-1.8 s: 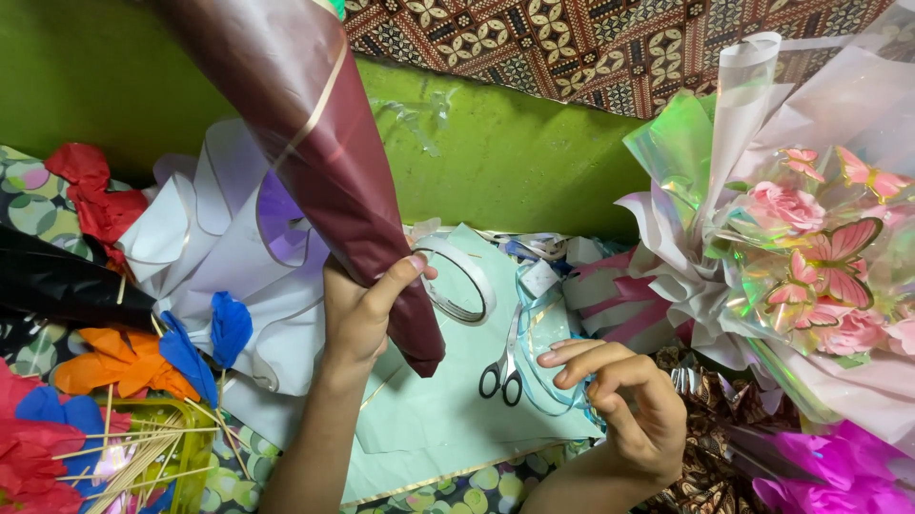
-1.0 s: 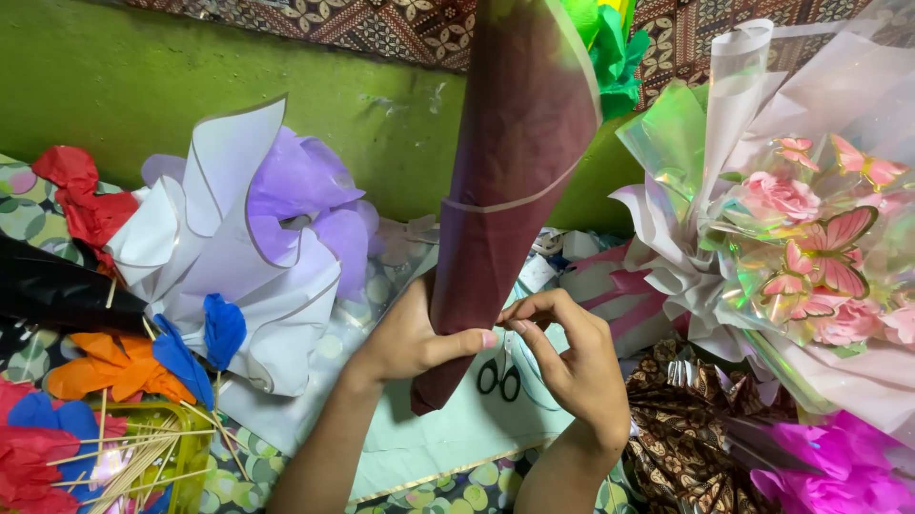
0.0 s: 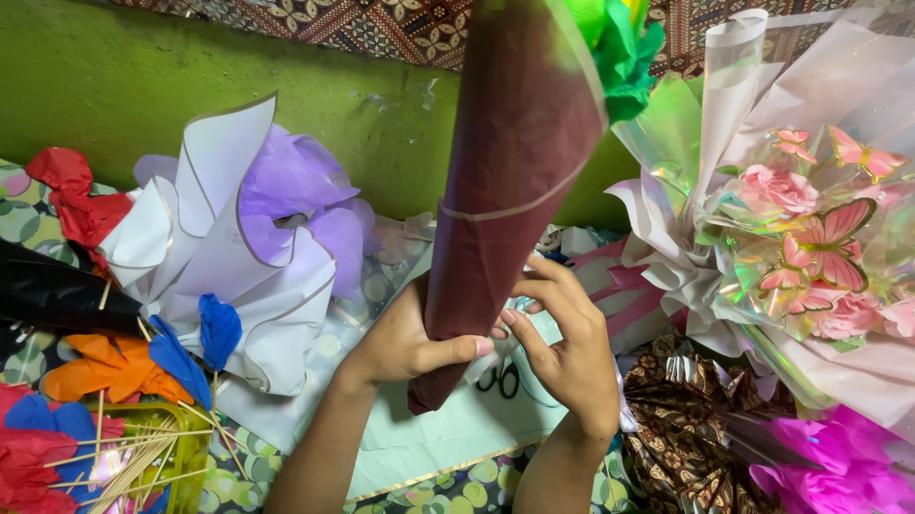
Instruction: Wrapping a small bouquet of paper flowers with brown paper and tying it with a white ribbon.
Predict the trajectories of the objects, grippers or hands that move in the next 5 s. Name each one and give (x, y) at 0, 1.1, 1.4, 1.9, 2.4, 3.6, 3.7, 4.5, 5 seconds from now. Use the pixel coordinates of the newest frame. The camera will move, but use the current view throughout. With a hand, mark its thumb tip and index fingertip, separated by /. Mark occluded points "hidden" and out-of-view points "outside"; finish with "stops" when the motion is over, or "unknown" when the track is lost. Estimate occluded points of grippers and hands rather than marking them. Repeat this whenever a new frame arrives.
maroon-wrapped paper flower bouquet: (506, 183) (439, 167) (445, 172) (385, 159) (419, 169) (490, 196) (488, 193) (447, 182) (438, 177)
roll of clear tape: (512, 321) (492, 348) (489, 341) (487, 373) (481, 375) (459, 394) (456, 397) (444, 390) (437, 379)
black-handled scissors: (500, 370) (500, 370) (500, 370) (500, 370) (500, 370) (500, 370) (500, 370) (504, 362) (542, 394)
left hand: (491, 344)/(502, 309) (459, 337)/(480, 316) (459, 343)/(480, 322) (426, 337)/(462, 314) (437, 359)/(483, 336) (468, 381)/(500, 363) (466, 377)/(498, 360) (449, 361)/(487, 348) (440, 358)/(473, 335)
right hand: (509, 309)/(507, 296) (497, 362)/(483, 368) (491, 341)/(493, 368) (491, 402)/(485, 398) (490, 370)/(482, 387) (506, 374)/(510, 382) (499, 379)/(522, 380) (511, 387)/(528, 392) (545, 417)/(575, 387)

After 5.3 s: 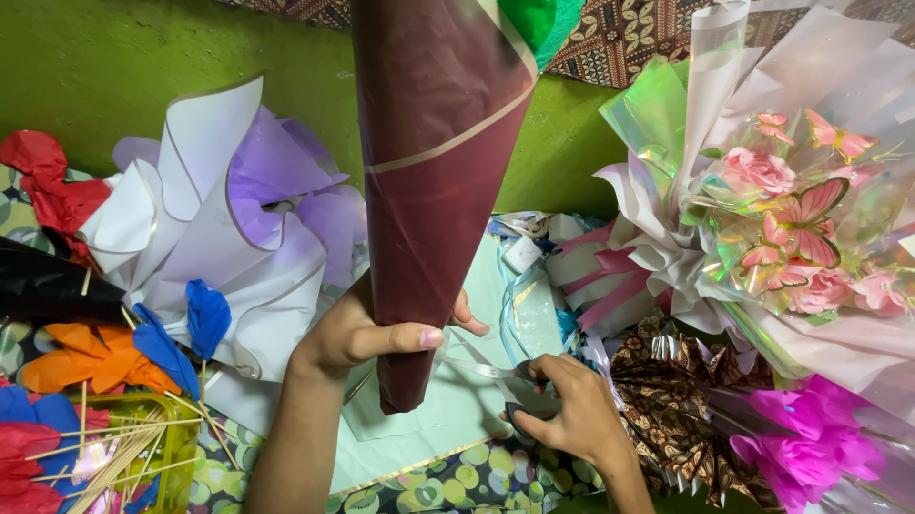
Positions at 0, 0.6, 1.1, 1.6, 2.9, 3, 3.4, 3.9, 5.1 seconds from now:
maroon-wrapped paper flower bouquet: (436, 160) (411, 150) (410, 156) (413, 153) (410, 152) (423, 152) (436, 159) (464, 169) (491, 179)
roll of clear tape: (435, 360) (447, 357) (491, 347) (499, 358) stops
black-handled scissors: (508, 380) (513, 393) (560, 381) (563, 374) (551, 363) (553, 362) (562, 337) (511, 334) (501, 310)
left hand: (438, 338)/(470, 320) (423, 337)/(458, 310) (424, 339)/(461, 317) (425, 333)/(454, 308) (424, 337)/(471, 310) (427, 343)/(473, 316) (426, 347)/(479, 312) (464, 339)/(480, 277) (471, 343)/(492, 296)
right hand: (519, 412)/(533, 384) (529, 432)/(551, 394) (568, 424)/(603, 351) (591, 415)/(610, 371) (572, 391)/(587, 366) (571, 382)/(588, 360) (584, 346)/(603, 340) (508, 348)/(521, 349) (504, 341)/(518, 319)

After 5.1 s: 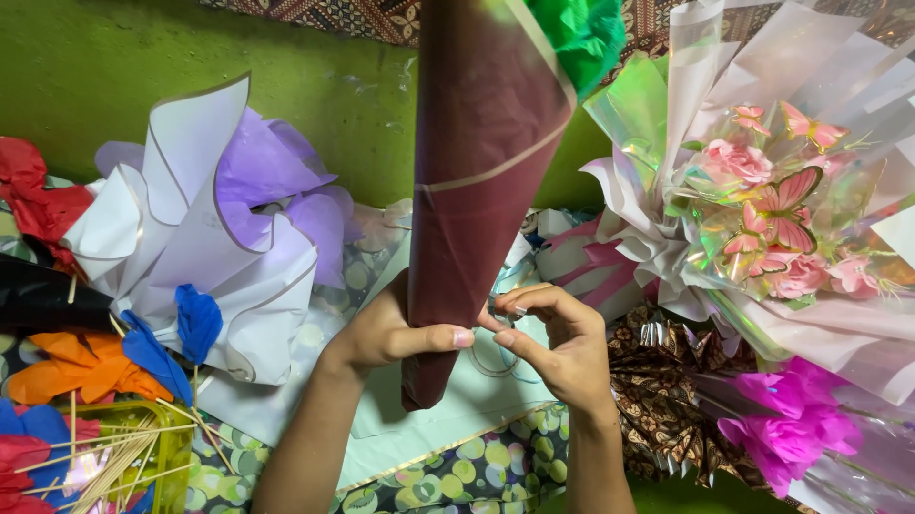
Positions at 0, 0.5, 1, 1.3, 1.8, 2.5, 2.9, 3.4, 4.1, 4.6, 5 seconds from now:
maroon-wrapped paper flower bouquet: (479, 174) (365, 191) (463, 192) (563, 209) (564, 204) (565, 210) (564, 209) (560, 209) (546, 196) (548, 191) (572, 161)
left hand: (465, 337)/(484, 290) (383, 377)/(449, 334) (465, 333)/(483, 310) (424, 281)/(435, 230) (428, 262)/(426, 228) (397, 269)/(429, 224) (395, 264)/(428, 226) (405, 259)/(431, 221) (399, 262)/(419, 219) (422, 250)/(422, 219) (467, 281)/(442, 229)
right hand: (497, 333)/(510, 312) (573, 349)/(585, 322) (568, 333)/(595, 322) (486, 324)/(499, 308) (434, 236)/(442, 244) (447, 195)/(481, 201) (457, 174)/(481, 188) (437, 234)/(455, 227) (440, 257)/(441, 187) (409, 272)/(447, 210) (445, 350)/(453, 252)

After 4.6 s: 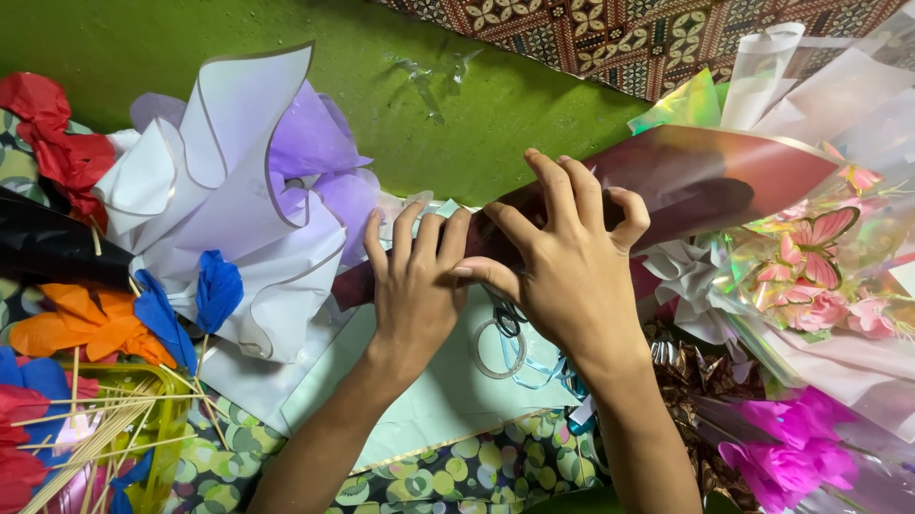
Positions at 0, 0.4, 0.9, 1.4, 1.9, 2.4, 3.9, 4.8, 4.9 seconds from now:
maroon-wrapped paper flower bouquet: (600, 203) (624, 176) (483, 163) (494, 134) (522, 154) (544, 161) (550, 168) stops
left hand: (461, 245)/(464, 215) (501, 281)/(483, 226) (501, 345)/(503, 273) (485, 274)/(458, 209) (507, 276)/(487, 216) (503, 268)/(489, 209) (490, 330)/(482, 228) (495, 340)/(500, 236) (500, 336)/(499, 228)
right hand: (456, 266)/(496, 209) (513, 348)/(519, 251) (513, 321)/(502, 275) (509, 324)/(503, 317) (539, 336)/(527, 338) (490, 350)/(494, 350) (522, 325)/(520, 320) (507, 337)/(496, 308) (503, 340)/(488, 307)

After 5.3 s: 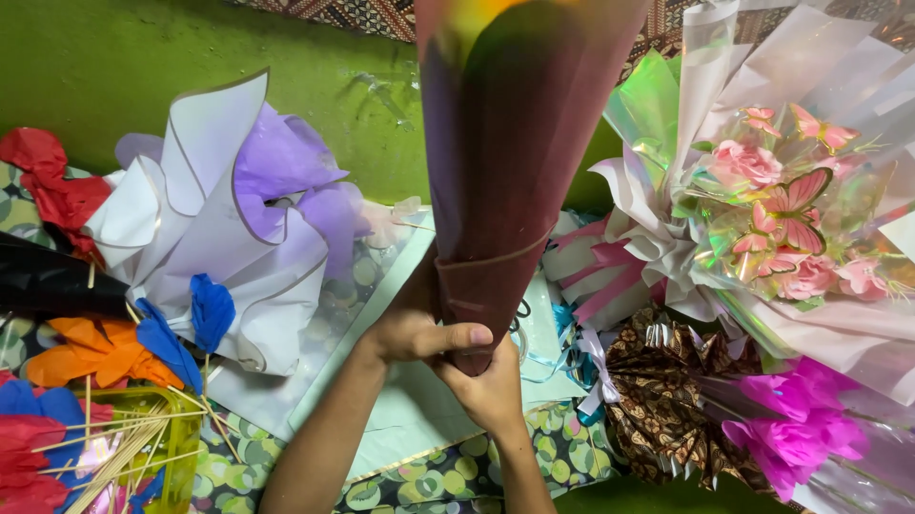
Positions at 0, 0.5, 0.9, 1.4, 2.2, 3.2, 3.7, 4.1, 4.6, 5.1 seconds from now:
maroon-wrapped paper flower bouquet: (506, 178) (434, 239) (477, 233) (410, 274) (386, 344) (391, 341) (393, 343) (393, 344) (391, 345) (394, 353)
roll of clear tape: (501, 340) (501, 340) (501, 340) (501, 340) (501, 340) (501, 340) (501, 340) (501, 340) (473, 362) (438, 388)
white satin ribbon: hidden hidden hidden (522, 193) (489, 202) (508, 171) (464, 200) (551, 90) hidden (408, 278)
light blue ribbon: hidden (559, 354) (559, 354) (559, 354) (559, 354) (559, 354) (559, 354) (559, 354) (452, 334) hidden
small white box: (522, 243) (522, 243) (522, 243) (522, 243) hidden hidden hidden (483, 296) hidden hidden
mint green wrapping sheet: (429, 385) (429, 385) (429, 385) (429, 385) (429, 385) (429, 385) (429, 385) (429, 385) hidden (514, 249)
left hand: (490, 328)/(481, 233) (440, 301)/(501, 278) (505, 297)/(485, 232) (413, 364)/(401, 310) (394, 398)/(350, 370) (399, 399)/(358, 369) (400, 404)/(359, 373) (400, 402)/(364, 380) (402, 406)/(375, 399) (406, 403)/(379, 390)
right hand: (430, 353)/(446, 335) (410, 448)/(412, 394) (411, 382)/(447, 349) (414, 478)/(411, 407) (493, 216)/(487, 228) (511, 168)/(511, 179) (449, 233)/(469, 220) (544, 118)/(534, 122) outside (419, 415)/(445, 370)

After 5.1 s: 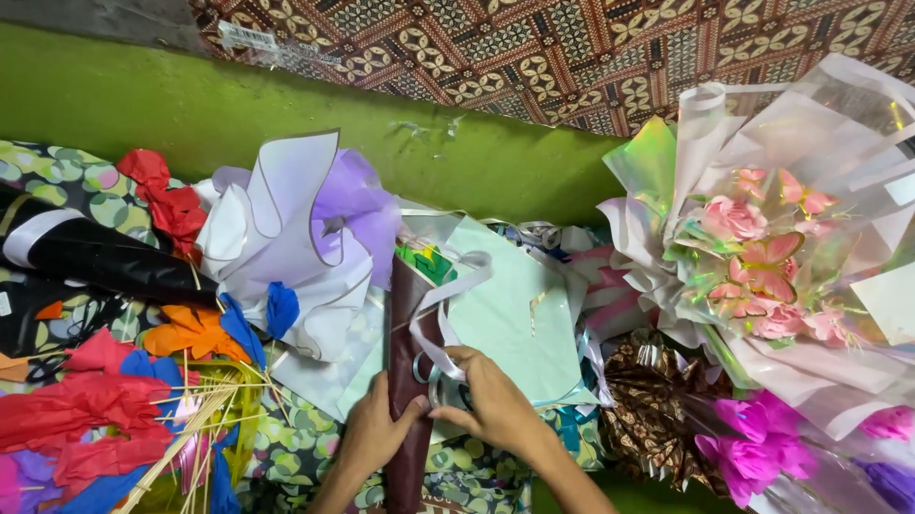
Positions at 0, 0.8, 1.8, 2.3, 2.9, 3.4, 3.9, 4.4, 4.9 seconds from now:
maroon-wrapped paper flower bouquet: (415, 354) (404, 357) (408, 361) (418, 363) (420, 363) (436, 357) (430, 354) stops
roll of clear tape: (449, 388) (455, 366) (492, 277) (486, 288) (484, 302) stops
black-handled scissors: (515, 311) (515, 311) (499, 263) (503, 274) (516, 297) stops
white satin ribbon: (429, 307) (495, 329) (518, 323) (629, 354) (590, 410) (538, 425) stops
light blue ribbon: hidden hidden (499, 280) (520, 340) stops
small white box: hidden (455, 367) (497, 300) (487, 304) stops
left hand: (422, 398)/(401, 383) (402, 400)/(386, 388) (406, 407)/(401, 382) (414, 409)/(409, 384) (417, 412)/(417, 384) (425, 408)/(417, 397) (395, 384)/(429, 380) (431, 383)/(428, 347) (450, 377)/(401, 364)
right hand: (431, 412)/(455, 376) (520, 370)/(533, 369) (527, 339)/(522, 360) (707, 439)/(741, 430) (656, 411)/(654, 413) (437, 420)/(428, 411) (429, 425)/(427, 411) (411, 450)/(428, 371) (401, 431)/(452, 382)

